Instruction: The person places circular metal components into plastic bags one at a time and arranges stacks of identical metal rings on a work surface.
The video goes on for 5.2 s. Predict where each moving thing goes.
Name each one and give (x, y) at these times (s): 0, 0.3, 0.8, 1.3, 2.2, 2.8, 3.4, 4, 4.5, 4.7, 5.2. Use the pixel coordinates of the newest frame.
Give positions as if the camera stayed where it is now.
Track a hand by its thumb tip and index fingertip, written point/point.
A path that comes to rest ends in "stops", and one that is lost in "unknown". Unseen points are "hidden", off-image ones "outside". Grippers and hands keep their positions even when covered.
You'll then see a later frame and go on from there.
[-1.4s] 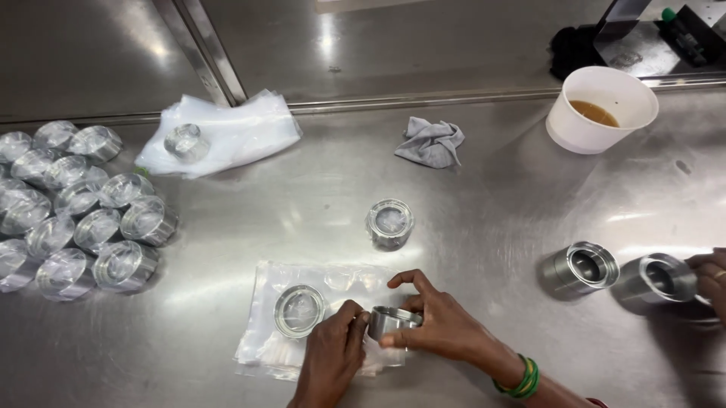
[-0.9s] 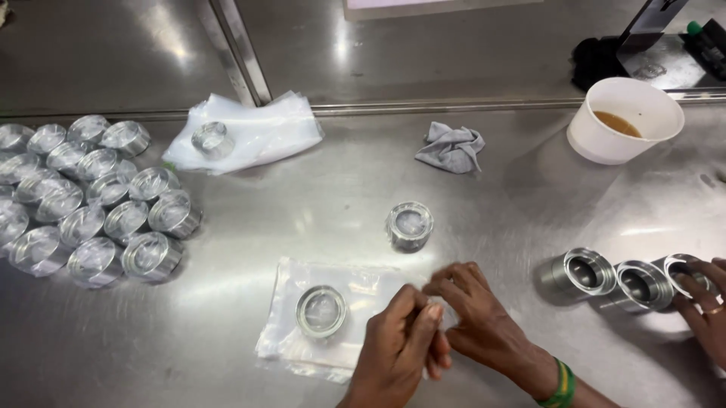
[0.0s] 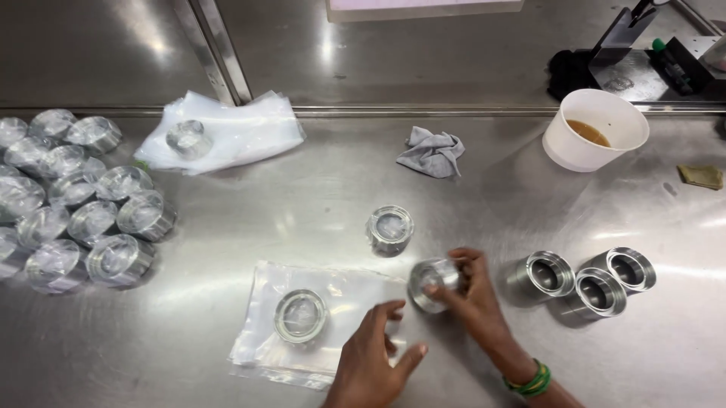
steel ring: (434, 284) (410, 267) (424, 206) stops
steel ring: (540, 277) (540, 277) (507, 302) (383, 340) (419, 306) (475, 275) (432, 246) stops
steel ring: (592, 296) (592, 296) (592, 296) (592, 296) (592, 296) (592, 296) (589, 305) (396, 342) (419, 344) (408, 336) (445, 340)
clear plastic bag: (434, 284) (410, 267) (424, 206) stops
clear plastic bag: hidden hidden (364, 325) (377, 345) (423, 318) (476, 275) (432, 246) stops
clear plastic bag: hidden hidden hidden hidden hidden hidden (378, 343) (377, 354) (427, 344) (428, 339) (445, 340)
left hand: (425, 352)/(400, 312) (379, 353)/(375, 329) (387, 346)/(373, 351) (363, 325)/(358, 336) (421, 325)/(403, 302) (417, 382)/(410, 324) (390, 343)/(378, 346) (367, 336)/(365, 346) (420, 336)/(419, 337) (404, 356)/(396, 308) (448, 370)/(424, 340)
right hand: (432, 288)/(448, 257) (402, 250)/(400, 242) (478, 324)/(490, 280) (385, 330)/(401, 289) (436, 344)/(422, 329) (469, 250)/(477, 245) (564, 308)/(597, 284) (389, 348)/(401, 307) (405, 346)/(404, 317) (431, 347)/(431, 342) (428, 362)/(443, 316)

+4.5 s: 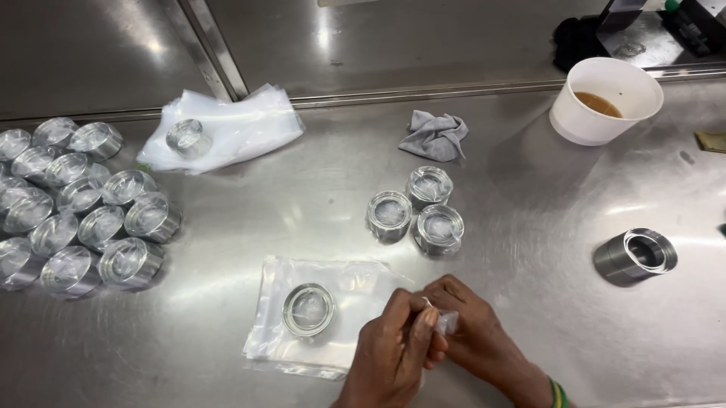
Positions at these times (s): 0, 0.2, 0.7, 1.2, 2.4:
steel ring: (431, 321) (418, 317) (457, 319) (496, 212) (477, 189)
steel ring: (635, 256) (635, 256) (635, 256) (635, 256) (385, 315)
clear plastic bag: (439, 322) (440, 319) (457, 319) (496, 212) (477, 189)
clear plastic bag: hidden hidden hidden (370, 318) (392, 328)
left hand: (431, 316)/(431, 318) (416, 337)/(406, 291) (461, 350)/(436, 322) (402, 346)/(394, 330) (378, 293)/(370, 308)
right hand: (417, 328)/(415, 300) (443, 329)/(443, 324) (440, 344)/(455, 298) (508, 194)/(512, 196) (406, 322)/(418, 283)

